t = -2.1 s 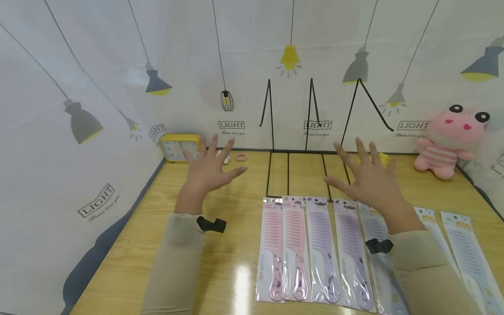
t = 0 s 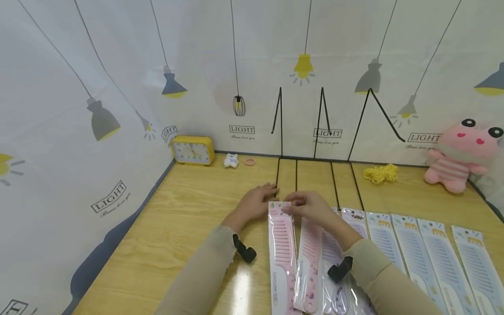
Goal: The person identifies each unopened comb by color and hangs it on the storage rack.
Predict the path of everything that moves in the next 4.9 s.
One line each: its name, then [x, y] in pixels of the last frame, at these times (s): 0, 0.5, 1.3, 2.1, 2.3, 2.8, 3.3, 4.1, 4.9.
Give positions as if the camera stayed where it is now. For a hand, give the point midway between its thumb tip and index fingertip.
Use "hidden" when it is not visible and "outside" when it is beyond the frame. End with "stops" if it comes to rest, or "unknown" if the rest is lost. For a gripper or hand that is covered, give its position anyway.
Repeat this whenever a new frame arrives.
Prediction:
pink comb in clear packet: [283, 255] [278, 218] [281, 175] [281, 148] [280, 141] [274, 131] stops
right hand: [282, 203] [295, 169] [274, 133] [280, 115] [281, 108] [283, 104] [292, 130] [310, 201] [310, 212]

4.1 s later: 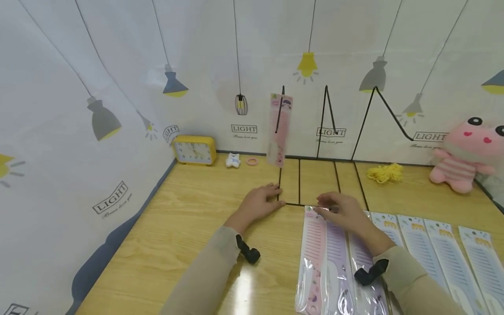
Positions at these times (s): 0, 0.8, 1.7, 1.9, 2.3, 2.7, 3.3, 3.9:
pink comb in clear packet: [313, 258] [311, 258] [308, 246] [309, 244] [312, 243] [314, 239] [313, 236] [307, 212]
right hand: [314, 201] [313, 213] [318, 197] [319, 195] [320, 194] [322, 191] [322, 185] [316, 166]

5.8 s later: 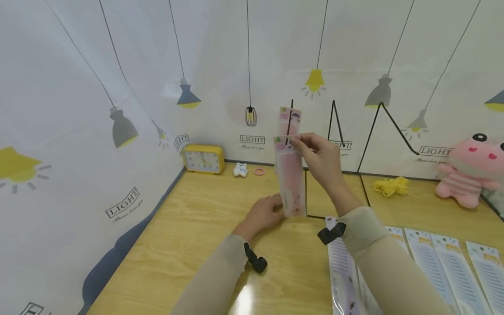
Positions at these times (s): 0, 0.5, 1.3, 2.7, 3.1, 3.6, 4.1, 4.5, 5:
pink comb in clear packet: [291, 177] [292, 169] [287, 148] stops
right hand: [291, 142] [292, 131] [294, 122] [326, 173] [343, 201] [342, 213] [338, 219] stops

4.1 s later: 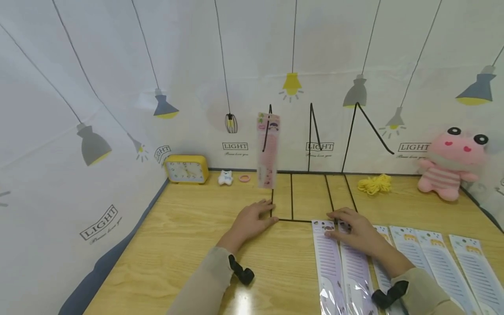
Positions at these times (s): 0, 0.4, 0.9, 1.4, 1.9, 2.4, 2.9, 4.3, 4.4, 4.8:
purple comb in clear packet: [328, 271] [328, 271] [328, 271] [329, 270] [328, 268] [328, 268] [329, 260] [314, 202] [313, 198] [314, 190]
right hand: [323, 221] [324, 221] [323, 222] [326, 222] [328, 219] [328, 219] [331, 212] [332, 173] [331, 167] [330, 156]

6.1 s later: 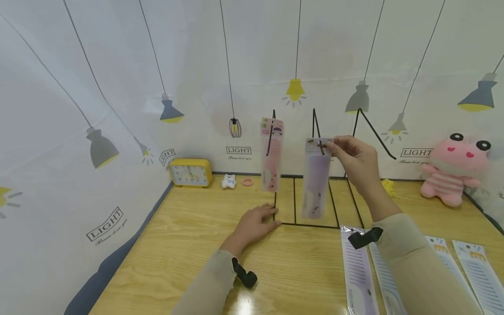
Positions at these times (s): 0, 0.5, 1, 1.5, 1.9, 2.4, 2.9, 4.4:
purple comb in clear packet: [317, 179] [314, 157] stops
right hand: [326, 146] [323, 130] [321, 128] [323, 131] [331, 144] [342, 171] [350, 200] [353, 229]

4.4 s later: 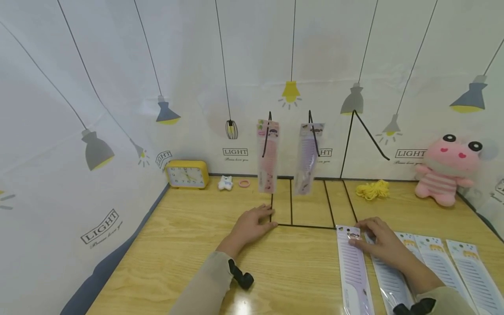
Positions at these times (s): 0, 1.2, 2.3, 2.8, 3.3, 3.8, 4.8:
purple comb in clear packet: [354, 277] [351, 275] [354, 271] [354, 271] [353, 264] [339, 245] [311, 197]
right hand: [348, 229] [350, 228] [354, 225] [354, 222] [354, 210] [347, 192] [325, 162]

